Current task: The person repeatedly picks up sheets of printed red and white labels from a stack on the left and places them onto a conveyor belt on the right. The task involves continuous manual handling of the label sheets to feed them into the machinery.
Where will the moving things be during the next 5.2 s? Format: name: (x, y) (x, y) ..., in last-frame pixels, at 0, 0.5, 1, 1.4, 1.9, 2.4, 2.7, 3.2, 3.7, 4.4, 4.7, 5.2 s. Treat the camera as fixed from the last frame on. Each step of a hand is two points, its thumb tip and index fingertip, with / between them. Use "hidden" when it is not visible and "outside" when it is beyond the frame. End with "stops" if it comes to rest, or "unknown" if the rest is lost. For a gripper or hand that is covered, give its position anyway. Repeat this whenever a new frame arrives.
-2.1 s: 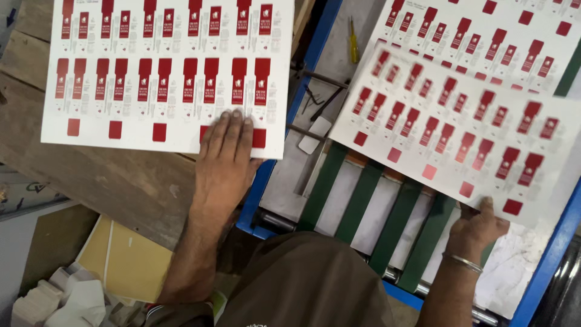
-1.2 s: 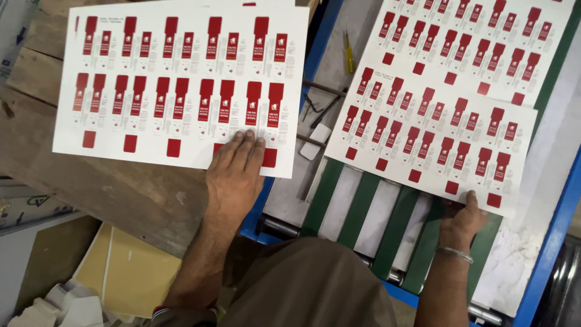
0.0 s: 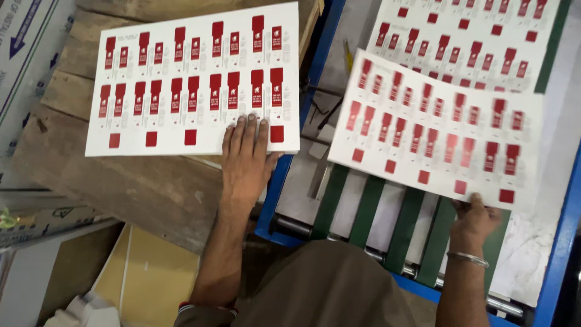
red and white label sheet: (438, 132) (458, 152) (469, 138) (482, 24) (482, 24) (482, 24) (482, 24) (482, 24) (482, 24) (482, 24) hidden hidden
red and white label sheet: (195, 84) (212, 86) (213, 92) (205, 90) (312, 129) (476, 109) (490, 101) (478, 89) outside stops
red and white label sheet: hidden hidden hidden hidden (170, 91) (170, 91) (218, 72) (222, 72) (214, 72) (326, 79) (434, 91) (452, 117)
left hand: (282, 153)/(264, 121) (277, 151)/(268, 128) (272, 150)/(257, 129) (266, 147)/(254, 126) (345, 188)/(348, 172) (283, 144)/(273, 108) (276, 140)/(269, 121) (274, 145)/(269, 125) (267, 149)/(265, 125) (347, 170)/(349, 142) (312, 157)/(291, 117) (270, 146)/(266, 121)
right hand: (476, 193)/(485, 181) (466, 200)/(476, 190) (463, 176)/(463, 170) (448, 189)/(442, 187) (385, 204)/(373, 181) (485, 175)/(498, 161) (479, 176)/(488, 162) (473, 168)/(478, 160) (471, 156)/(465, 151) (371, 165)/(365, 146) (456, 153)/(465, 141) (465, 175)/(472, 169)

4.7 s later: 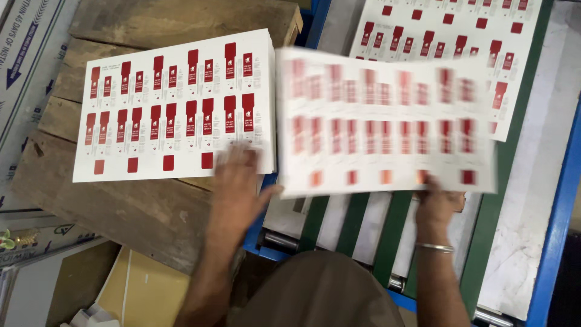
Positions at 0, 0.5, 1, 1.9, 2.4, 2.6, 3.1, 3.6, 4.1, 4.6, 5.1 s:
red and white label sheet: (388, 123) (416, 143) (410, 127) (386, 63) (386, 63) (386, 63) (386, 63) (386, 63) hidden hidden hidden
red and white label sheet: (174, 109) (170, 103) (155, 113) (255, 117) (422, 142) (415, 146) (408, 130) (366, 91) stops
red and white label sheet: hidden hidden hidden (156, 110) (175, 111) (179, 114) (176, 117) (237, 122) (414, 129) (412, 153) (412, 136)
red and white label sheet: hidden hidden hidden hidden hidden hidden hidden (127, 111) (127, 111) (178, 116) (179, 122)
left hand: (278, 187)/(255, 149) (239, 176)/(232, 154) (240, 184)/(230, 157) (333, 202)/(331, 171) (245, 174)/(235, 151) (241, 177)/(238, 155) (241, 182)/(237, 158) (291, 190)/(295, 164) (254, 175)/(235, 145) (241, 176)/(236, 154) (240, 183)/(237, 159)
right hand: (430, 175)/(439, 163) (445, 195)/(452, 188) (447, 180)/(440, 176) (340, 190)/(340, 170) (462, 193)/(470, 183) (449, 194)/(458, 182) (452, 183)/(442, 184) (344, 196)/(339, 174) (462, 188)/(479, 175) (459, 208)/(471, 196) (459, 190)/(458, 185)

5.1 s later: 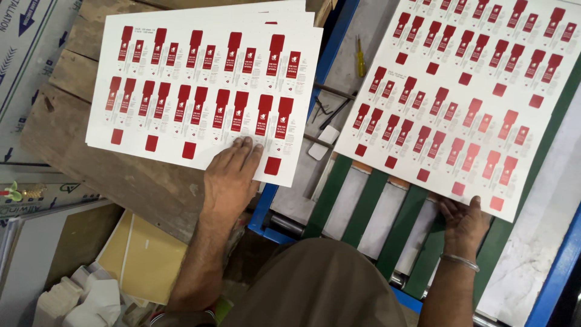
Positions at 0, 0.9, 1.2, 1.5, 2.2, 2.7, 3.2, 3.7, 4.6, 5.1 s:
red and white label sheet: (440, 138) (470, 72) (470, 72) (470, 72) (470, 72) (470, 72) (470, 72) hidden hidden hidden
red and white label sheet: (204, 98) (401, 123) (457, 153) (441, 165) (435, 135) (470, 42) stops
red and white label sheet: hidden (200, 87) (197, 81) (200, 84) (201, 95) (196, 98) (291, 116) (448, 150) (466, 42) (466, 42)
red and white label sheet: hidden hidden hidden hidden hidden hidden (185, 82) (185, 82) (192, 88) (334, 110)
left hand: (259, 169)/(259, 144) (294, 179)/(278, 142) (276, 162)/(266, 138) (268, 156)/(262, 142) (255, 159)/(255, 144) (253, 167)/(254, 144) (352, 208)/(350, 170) (262, 159)/(255, 134) (223, 156)/(226, 131) (338, 201)/(332, 162)
right hand: (479, 200)/(477, 194) (449, 189)/(472, 175) (487, 214)/(502, 212) (466, 223)/(478, 212) (469, 196)/(467, 188) (460, 179)/(443, 184) (355, 185)/(360, 160) (485, 208)/(503, 206) (472, 200)/(462, 202) (386, 178)/(399, 158)

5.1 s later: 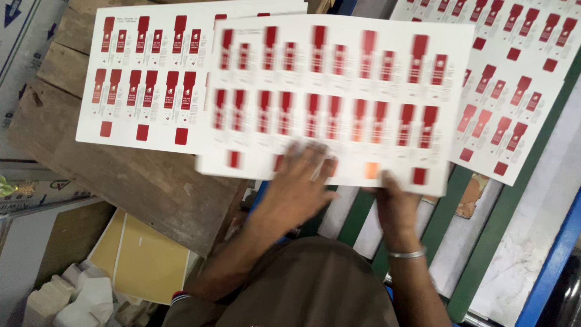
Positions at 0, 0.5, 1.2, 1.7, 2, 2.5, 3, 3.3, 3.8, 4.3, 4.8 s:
red and white label sheet: (334, 104) (440, 157) (433, 144) (444, 119) (452, 112) (502, 27) (502, 27) (502, 27) (502, 27) (502, 27) hidden
red and white label sheet: (182, 78) (196, 87) (195, 92) (196, 89) (198, 88) (279, 89) (459, 128) (446, 147) (441, 126) (480, 36) (480, 36)
red and white label sheet: hidden hidden hidden hidden hidden (142, 73) (142, 73) (196, 83) (193, 88) (293, 107) (448, 140)
left hand: (338, 196)/(331, 157) (253, 150)/(256, 128) (257, 155)/(255, 131) (247, 161)/(240, 130) (248, 164)/(243, 133) (310, 168)/(318, 144) (269, 158)/(251, 122) (263, 158)/(255, 133) (251, 167)/(253, 136) (333, 190)/(337, 158) (270, 161)/(257, 123)
right hand: (386, 173)/(399, 153) (466, 214)/(475, 208) (465, 197)/(463, 191) (445, 193)/(454, 187) (412, 151)/(435, 135) (355, 190)/(351, 158) (483, 186)/(491, 179) (468, 203)/(473, 198) (472, 190)/(461, 188) (351, 196)/(344, 169) (475, 197)/(499, 188)

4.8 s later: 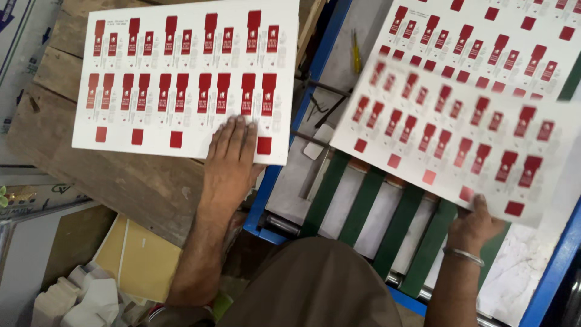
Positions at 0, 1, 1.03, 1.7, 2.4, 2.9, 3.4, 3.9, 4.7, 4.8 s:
red and white label sheet: (449, 136) (438, 129) (437, 128) (468, 51) (468, 51) (468, 51) (468, 51) (468, 51) hidden hidden
red and white label sheet: (183, 80) (167, 95) (167, 96) (309, 114) (431, 161) (429, 144) (459, 41) stops
red and white label sheet: hidden hidden hidden (175, 81) (185, 88) (187, 98) (202, 90) (371, 115) (432, 156) (433, 151)
red and white label sheet: hidden hidden hidden hidden hidden hidden (88, 84) (88, 84) (186, 90) (187, 92)
left hand: (267, 162)/(252, 123) (252, 168)/(249, 135) (246, 167)/(244, 135) (330, 201)/(325, 163) (260, 162)/(259, 137) (256, 169)/(257, 142) (246, 167)/(250, 137) (295, 182)/(279, 144) (256, 158)/(250, 136) (257, 157)/(251, 136)
right hand: (478, 194)/(503, 184) (474, 195)/(459, 196) (472, 195)/(458, 196) (387, 176)/(402, 154) (467, 216)/(480, 206) (479, 203)/(465, 201) (409, 191)/(401, 181) (434, 182)/(461, 167) (473, 214)/(489, 204) (476, 209)/(488, 199)

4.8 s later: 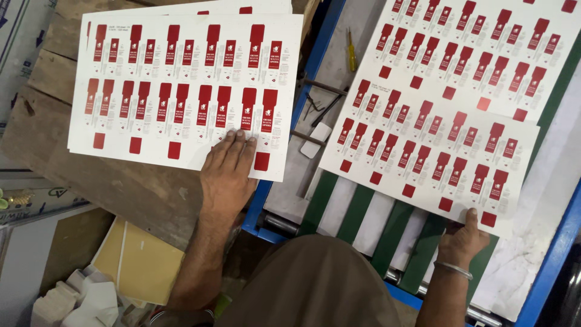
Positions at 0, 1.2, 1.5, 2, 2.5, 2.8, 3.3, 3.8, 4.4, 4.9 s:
red and white label sheet: (429, 153) (452, 42) (452, 42) (452, 42) (452, 42) (452, 42) (452, 42) (452, 42) (452, 42) hidden
red and white label sheet: (187, 93) (303, 106) (427, 126) (439, 158) (426, 144) (407, 146) (474, 39) stops
red and white label sheet: hidden (177, 80) (177, 80) (187, 85) (131, 101) (58, 130) (27, 143) (11, 157) (294, 198) (446, 137)
red and white label sheet: hidden hidden hidden hidden hidden hidden hidden hidden (134, 106) (155, 99)
left hand: (257, 158)/(252, 138) (337, 203)/(329, 164) (271, 157)/(251, 121) (258, 160)/(252, 134) (253, 159)/(246, 135) (246, 165)/(237, 141) (241, 173)/(231, 145) (217, 168)/(208, 138) (280, 207)/(265, 164) (231, 166)/(225, 144)
right hand: (471, 209)/(482, 199) (374, 175)/(384, 154) (472, 193)/(490, 180) (478, 220)/(494, 211) (481, 198)/(490, 189) (469, 204)/(461, 199) (448, 262)/(446, 253) (425, 271)/(423, 259) (395, 203)/(413, 183) (459, 178)/(475, 170)

